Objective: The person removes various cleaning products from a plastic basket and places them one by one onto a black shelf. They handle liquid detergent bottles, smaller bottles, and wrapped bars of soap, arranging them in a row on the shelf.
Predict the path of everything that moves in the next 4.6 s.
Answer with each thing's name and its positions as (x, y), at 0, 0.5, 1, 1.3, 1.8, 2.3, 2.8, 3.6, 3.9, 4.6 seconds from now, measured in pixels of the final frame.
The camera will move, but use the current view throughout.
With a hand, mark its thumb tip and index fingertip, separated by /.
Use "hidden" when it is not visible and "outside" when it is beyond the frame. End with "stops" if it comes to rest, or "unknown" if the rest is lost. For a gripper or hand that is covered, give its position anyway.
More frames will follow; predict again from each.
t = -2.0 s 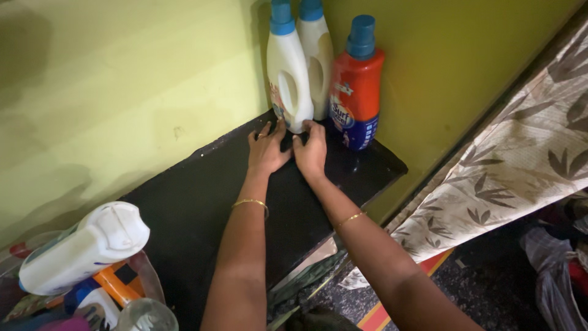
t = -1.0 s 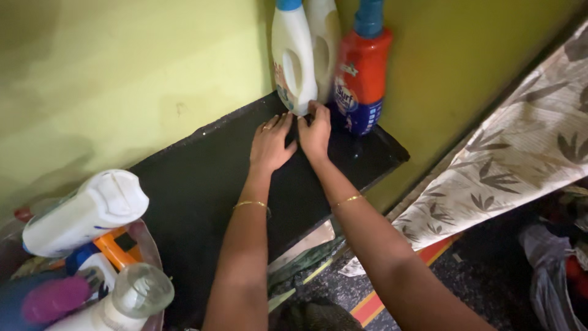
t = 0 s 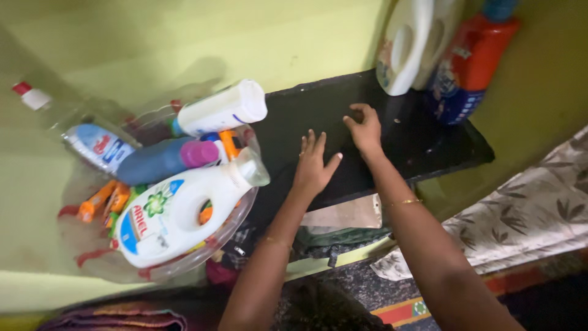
white Ariel detergent bottle with clear cap: (179, 213) (179, 213) (182, 208) (176, 205) (111, 219) (121, 195) (255, 141) (374, 129) (400, 129) (439, 88)
left hand: (340, 155)/(323, 132) (252, 230)/(240, 207) (217, 237)/(195, 219) (210, 235)/(185, 230) (138, 250)/(121, 243) (154, 241)/(112, 213) (289, 194)/(262, 164) (362, 167)/(362, 135) (381, 175)/(383, 143) (419, 145)/(421, 108)
right hand: (345, 119)/(353, 107) (259, 170)/(244, 146) (237, 193)/(229, 150) (215, 211)/(195, 154) (200, 173)/(192, 137) (208, 219)/(176, 180) (284, 205)/(271, 171) (375, 168)/(380, 138) (398, 162)/(410, 134) (438, 127)/(470, 107)

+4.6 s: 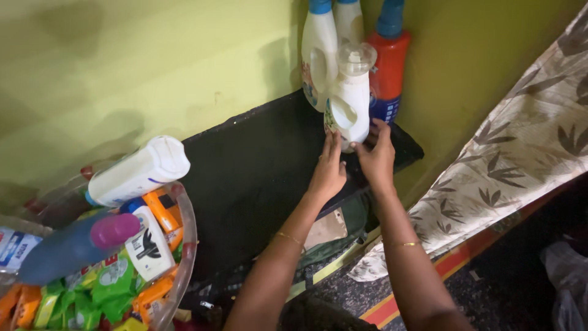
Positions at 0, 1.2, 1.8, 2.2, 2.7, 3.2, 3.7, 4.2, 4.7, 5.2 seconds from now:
white powder bottle with light blue cap: (138, 173) (138, 173) (138, 173) (138, 173) (138, 173) (138, 173) (120, 180) (109, 182) (143, 160) (242, 157)
left hand: (342, 163)/(335, 129) (348, 152)/(343, 120) (344, 150)/(342, 121) (344, 153)/(344, 127) (324, 178)/(327, 157) (258, 201)/(252, 180) (229, 268)/(209, 237) (174, 261)/(131, 240) (177, 262)/(133, 237) (188, 260)/(158, 238)
right hand: (353, 143)/(375, 121) (359, 136)/(368, 131) (357, 136)/(367, 131) (358, 136)/(366, 131) (350, 147)/(353, 143) (296, 162)/(299, 157) (123, 176)/(116, 165) (118, 207)/(77, 182) (152, 193)/(135, 143) (238, 197)/(239, 150)

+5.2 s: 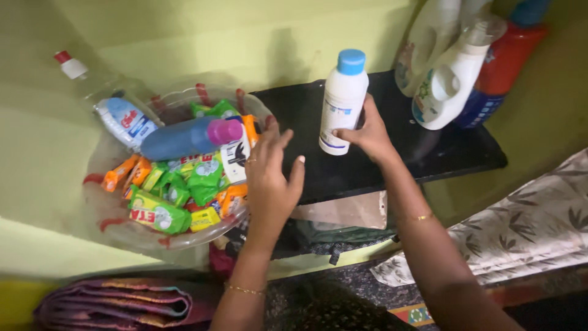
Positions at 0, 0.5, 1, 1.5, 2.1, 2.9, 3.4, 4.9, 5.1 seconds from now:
white powder bottle with light blue cap: (343, 106) (360, 118) (389, 125) (475, 128) (505, 125) stops
left hand: (301, 160)/(287, 132) (374, 162)/(352, 132) (386, 149)/(381, 130) (461, 158)/(458, 136) (488, 152)/(486, 135) (487, 154)/(488, 132) (485, 154)/(484, 131) (268, 150)/(230, 112) (220, 161)/(171, 129)
right hand: (337, 135)/(349, 94) (355, 154)/(384, 119) (398, 157)/(417, 141) (476, 159)/(494, 155) (500, 160)/(515, 155) (500, 162)/(515, 156) (504, 166)/(517, 159) (273, 100)/(270, 84) (189, 101)/(179, 79)

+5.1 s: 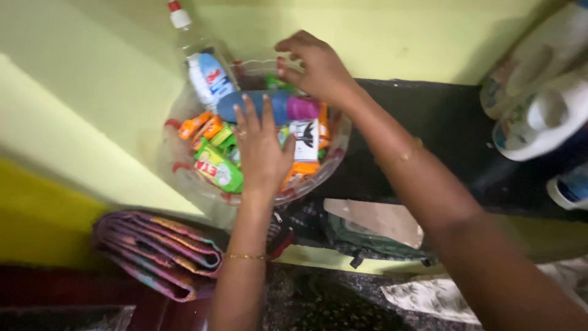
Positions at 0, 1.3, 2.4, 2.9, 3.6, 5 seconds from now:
clear bottle with red and white cap: (206, 72) hidden (558, 153) outside outside outside
left hand: (297, 136)/(264, 95) (294, 141)/(261, 100) (500, 209)/(502, 164) (560, 210)/(566, 173) (570, 201)/(577, 170) (569, 206)/(582, 174)

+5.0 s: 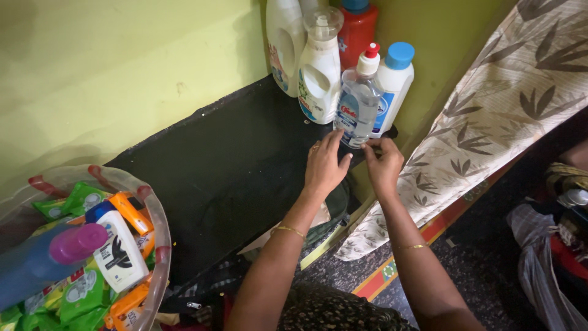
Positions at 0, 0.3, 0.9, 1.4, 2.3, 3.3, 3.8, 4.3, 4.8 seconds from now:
blue bottle with pink cap: (37, 265) (37, 265) (37, 265) (37, 265) (37, 265) (36, 248) (10, 271) (81, 168) (270, 103)
left hand: (349, 156)/(340, 129) (349, 156)/(340, 129) (349, 156)/(339, 130) (349, 159)/(341, 132) (147, 245)/(117, 222) (36, 293)/outside outside (56, 284)/outside (257, 207)/(242, 184)
right hand: (364, 144)/(370, 143) (365, 144)/(370, 143) (361, 147)/(367, 145) (360, 149)/(364, 145) (171, 201)/(166, 190) outside (34, 326)/outside (68, 235)/(52, 166) (253, 132)/(277, 97)

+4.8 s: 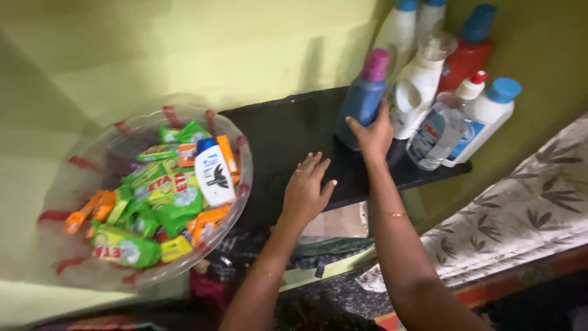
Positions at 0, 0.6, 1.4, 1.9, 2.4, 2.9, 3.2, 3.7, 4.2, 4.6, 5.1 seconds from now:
blue bottle with pink cap: (363, 103) (363, 85) (369, 68) (367, 65) stops
white shampoo bottle with dark blue cap: (214, 174) (214, 174) (214, 174) (214, 174) (214, 174) (214, 174) (214, 174) (214, 174) (214, 174) (209, 164) (205, 164)
left hand: (334, 181)/(328, 158) (357, 135)/(346, 107) (364, 110)/(353, 87) (364, 108)/(353, 84) (362, 104)/(351, 84) (359, 117)/(352, 100) (355, 129)/(348, 113) (348, 145)/(337, 126) (318, 154)/(305, 120) (220, 181)/(184, 150) (226, 193)/(181, 160)
right hand: (347, 120)/(379, 97) (358, 123)/(374, 121) (371, 111)/(372, 103) (368, 106)/(372, 99) (370, 109)/(372, 99) (368, 119)/(368, 103) (362, 120)/(361, 109) (350, 133)/(349, 124) (298, 139)/(300, 122) (211, 153)/(207, 129) (196, 155)/(184, 123)

